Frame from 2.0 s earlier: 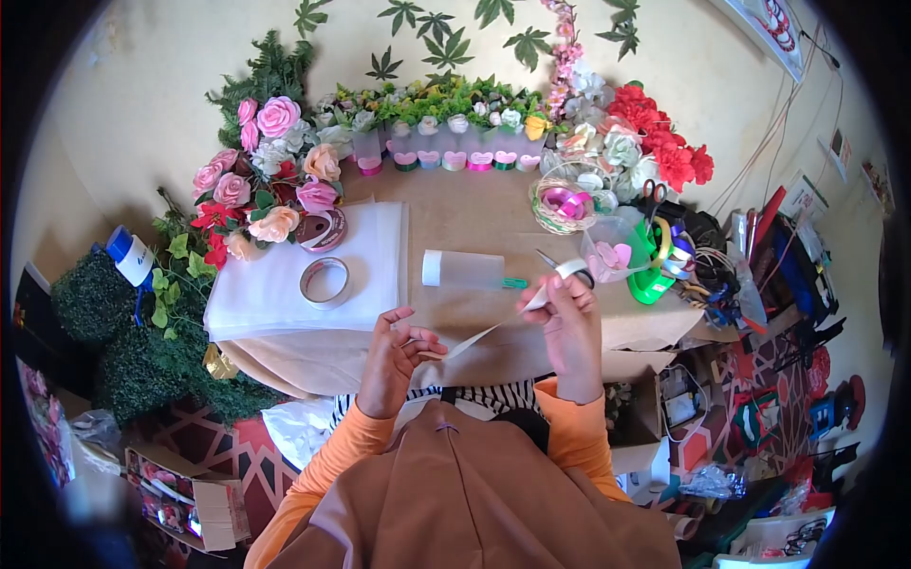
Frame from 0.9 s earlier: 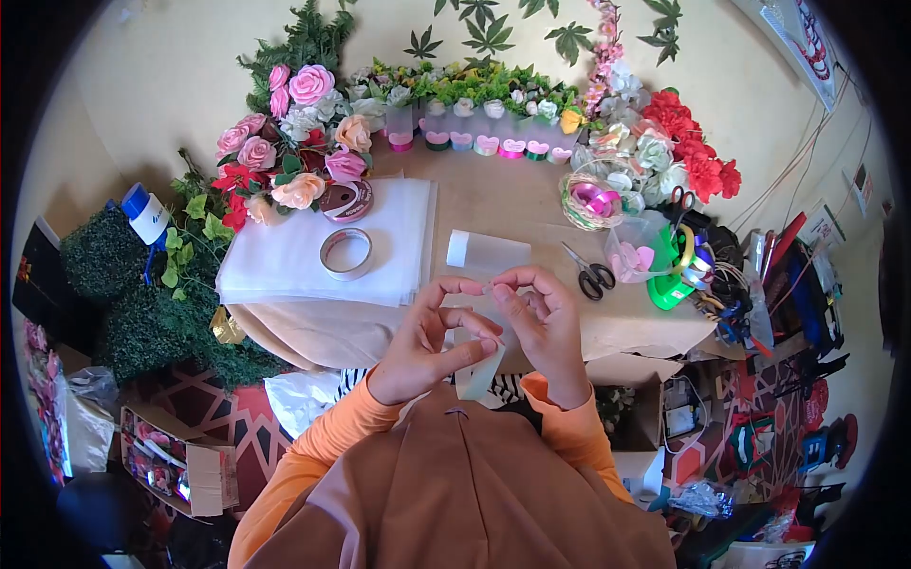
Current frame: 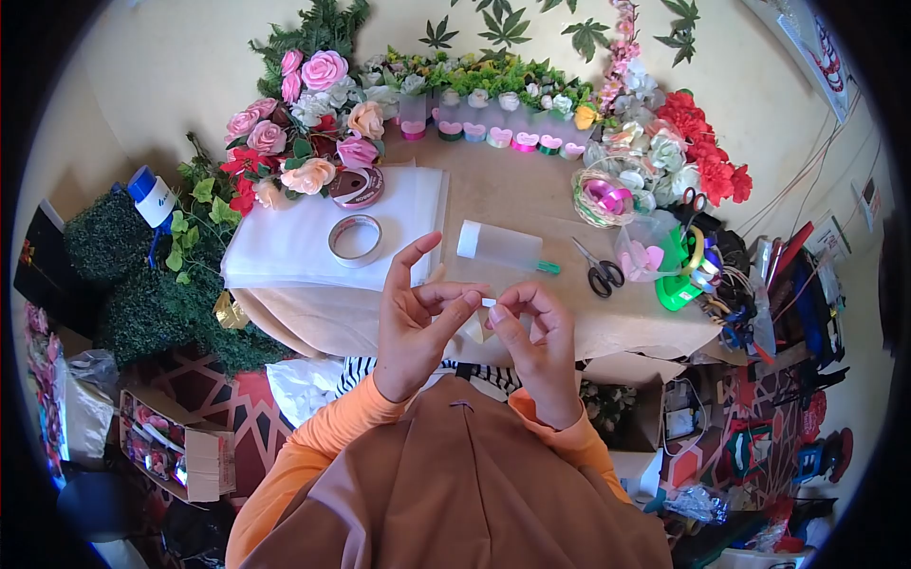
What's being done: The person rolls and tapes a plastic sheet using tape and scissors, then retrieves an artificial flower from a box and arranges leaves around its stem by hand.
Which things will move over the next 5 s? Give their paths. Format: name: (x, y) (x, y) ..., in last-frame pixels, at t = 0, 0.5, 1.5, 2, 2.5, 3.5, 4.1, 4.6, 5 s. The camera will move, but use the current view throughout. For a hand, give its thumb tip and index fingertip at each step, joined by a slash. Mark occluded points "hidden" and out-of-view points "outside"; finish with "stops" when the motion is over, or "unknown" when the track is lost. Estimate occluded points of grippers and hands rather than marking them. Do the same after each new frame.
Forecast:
pale yellow-green ribbon strip: (481, 326) (479, 331) (483, 330) (490, 323) (479, 335) (477, 345) (479, 346) stops
left hand: (474, 299)/(437, 238) (481, 307)/(442, 240) (486, 308)/(440, 241) (492, 314)/(440, 236) (472, 301)/(428, 242) (474, 317)/(435, 245) (474, 318)/(436, 246) (479, 319)/(437, 244) (482, 315)/(440, 245)

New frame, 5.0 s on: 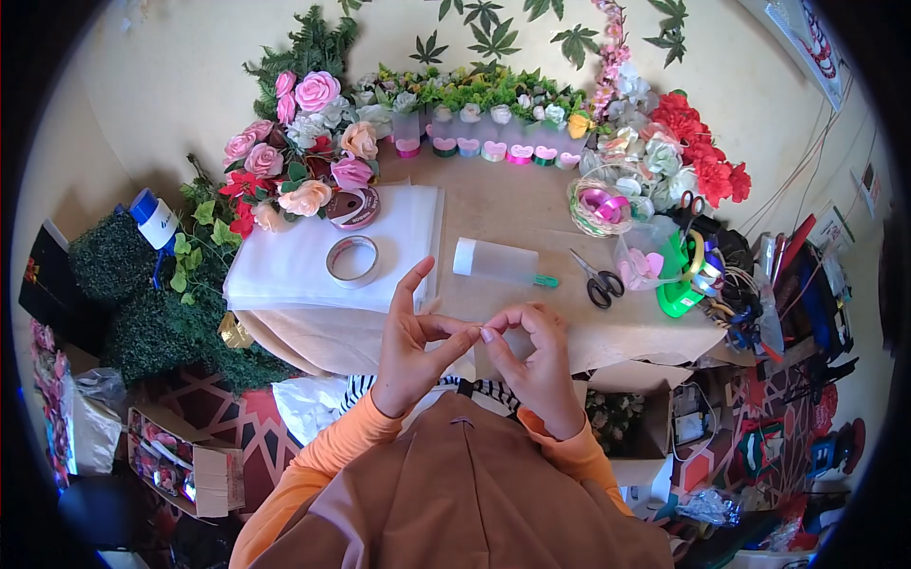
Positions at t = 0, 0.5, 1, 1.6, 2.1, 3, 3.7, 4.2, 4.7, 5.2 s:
pale yellow-green ribbon strip: (478, 361) (479, 360) (481, 358) (476, 362) (482, 359) (453, 347) (460, 340) (458, 339) (482, 359) (574, 328)
left hand: (475, 335)/(432, 265) (482, 338)/(437, 264) (481, 335)/(436, 263) (482, 335)/(440, 261) (481, 344)/(445, 265) (449, 327)/(410, 263) (451, 321)/(408, 263) (447, 321)/(405, 260) (470, 353)/(430, 270) (453, 286)/(460, 237)
right hand: (487, 335)/(498, 331) (495, 326)/(502, 326) (494, 332)/(500, 324) (496, 333)/(497, 322) (501, 334)/(505, 331) (621, 194)/(626, 197) (564, 232)/(555, 235) (482, 302)/(465, 323) (468, 322)/(465, 320) (583, 305)/(588, 304)

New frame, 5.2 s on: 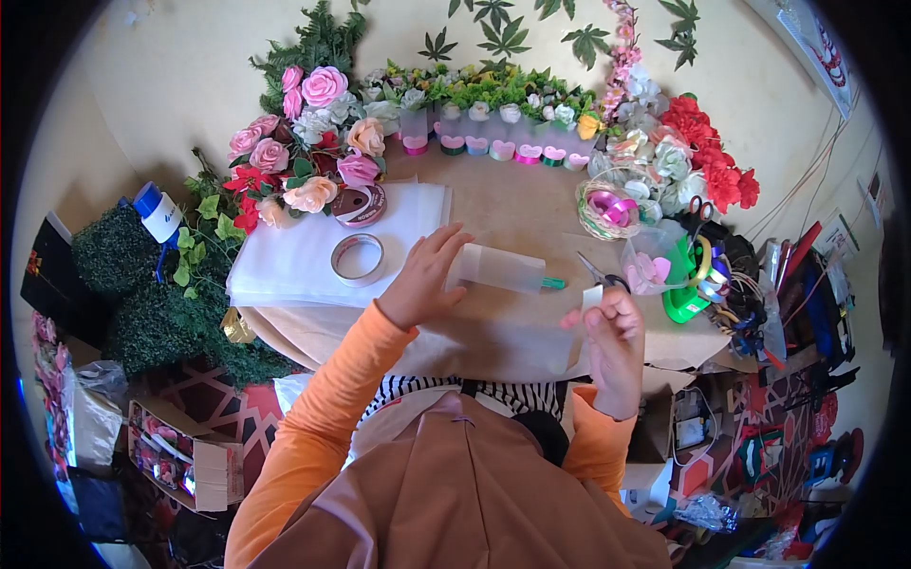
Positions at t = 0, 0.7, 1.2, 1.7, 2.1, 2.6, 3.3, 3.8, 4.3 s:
pale yellow-green ribbon strip: (581, 334) (510, 351) (494, 354) (484, 337) (493, 335) (493, 332) (513, 358) stops
translucent rolled plastic tube: (501, 269) (476, 258) (479, 259) (496, 261) (512, 260) (512, 264) (505, 256) stops
left hand: (459, 287)/(467, 238) (460, 295)/(442, 254) (460, 308)/(440, 264) (468, 316)/(438, 277) (482, 323)/(463, 282) (475, 323)/(456, 288) stops
right hand: (591, 312)/(595, 310) (528, 327)/(526, 322) (521, 325)/(516, 324) (509, 338)/(509, 335) (509, 332)/(510, 327) (512, 325)/(515, 319) stops

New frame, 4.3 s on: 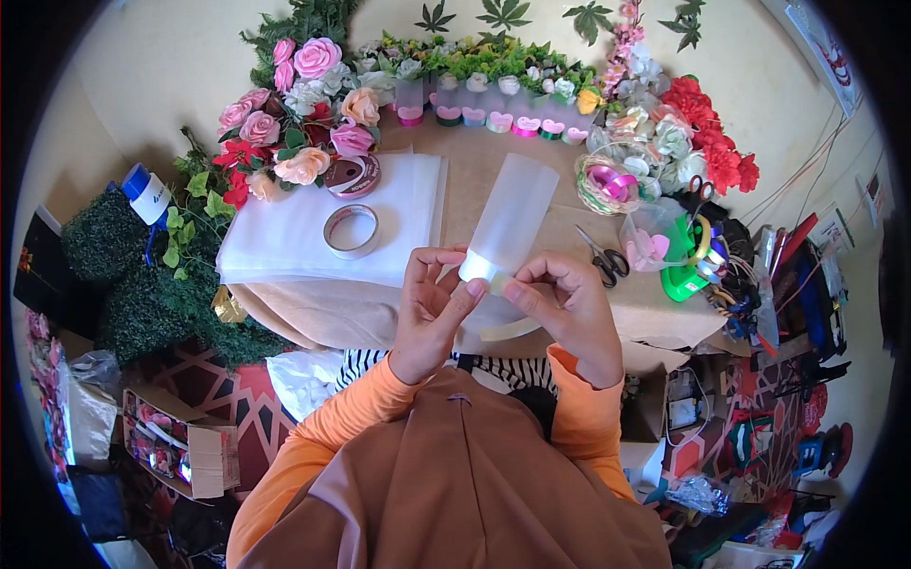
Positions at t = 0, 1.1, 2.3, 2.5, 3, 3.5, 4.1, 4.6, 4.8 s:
pale yellow-green ribbon strip: (511, 330) (484, 286) (481, 286) (478, 286) (476, 287) (477, 288) (480, 295) (491, 294) (480, 291)
left hand: (479, 290)/(458, 256) (477, 289)/(452, 270) (447, 261)/(458, 270) (446, 259)/(480, 256) (435, 259)/(484, 252) (435, 261)/(482, 252) (443, 269)/(489, 263) (472, 289)/(465, 279) (481, 297)/(466, 280)

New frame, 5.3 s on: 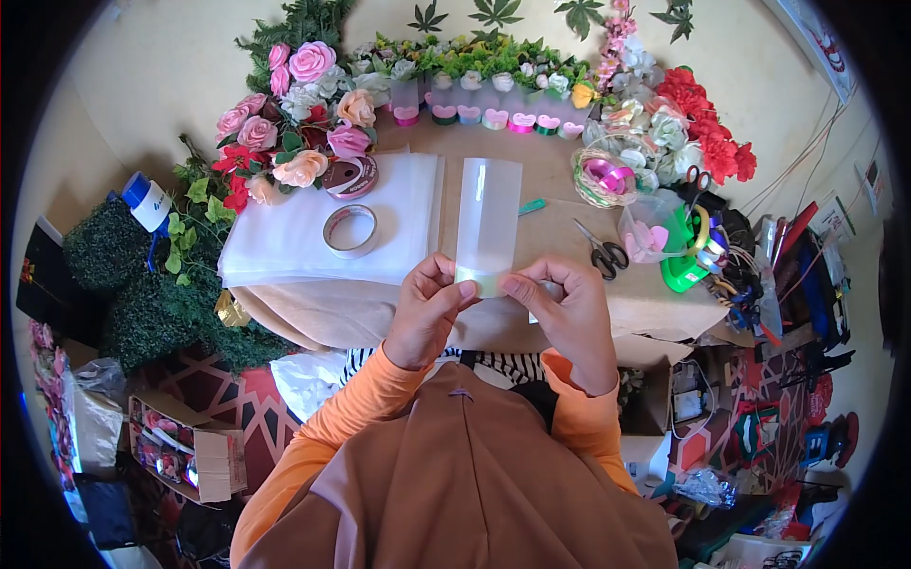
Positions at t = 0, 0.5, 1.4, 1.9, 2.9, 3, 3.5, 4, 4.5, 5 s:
left hand: (467, 284)/(458, 273) (465, 282)/(476, 261) (446, 280)/(485, 264) (445, 279)/(481, 262) (452, 287)/(492, 261) (456, 285)/(493, 264) (458, 279)/(490, 258) (451, 278)/(490, 258) (459, 272)/(456, 254) (484, 296)/(453, 274)

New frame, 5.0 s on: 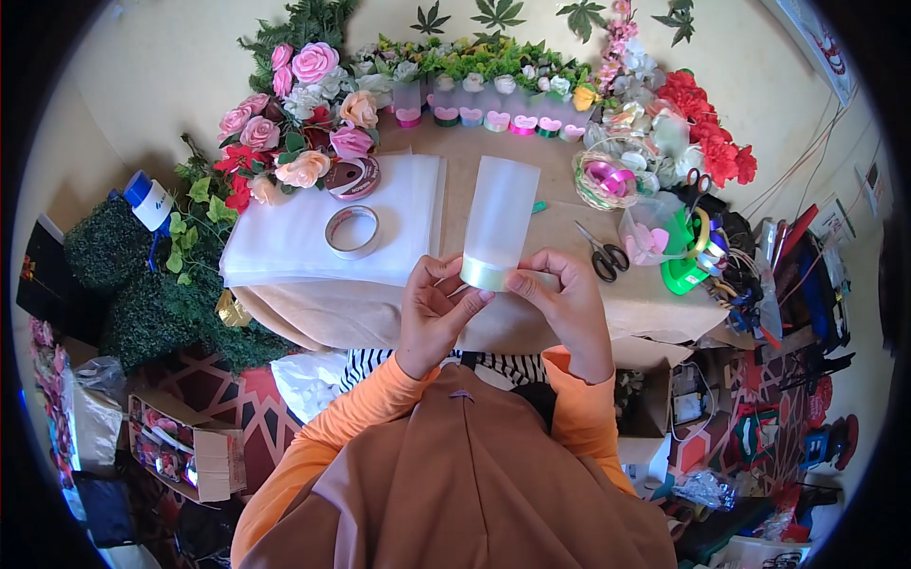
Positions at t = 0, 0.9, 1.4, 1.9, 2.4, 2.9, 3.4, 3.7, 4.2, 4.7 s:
pale yellow-green ribbon strip: (484, 277) (482, 287) (476, 290) (476, 293) (473, 292) (487, 290) (494, 286) (484, 290) stops
translucent rolled plastic tube: (500, 223) (480, 229) (480, 232) (482, 233) (482, 233) (493, 229) (495, 229) (483, 232) stops
left hand: (485, 297)/(455, 275) (466, 285)/(442, 268) (454, 281)/(457, 254) (452, 281)/(464, 244) (450, 277)/(473, 252) (462, 276)/(480, 257) (474, 282)/(467, 273) (476, 294)/(459, 276) (463, 287)/(473, 256) (464, 289)/(468, 264)
right hand: (509, 278)/(515, 276) (502, 285)/(504, 284) (507, 288)/(505, 290) (506, 288)/(505, 292) (501, 287)/(505, 281) (514, 283)/(515, 271) (511, 280)/(520, 272) (499, 288)/(512, 288) stops

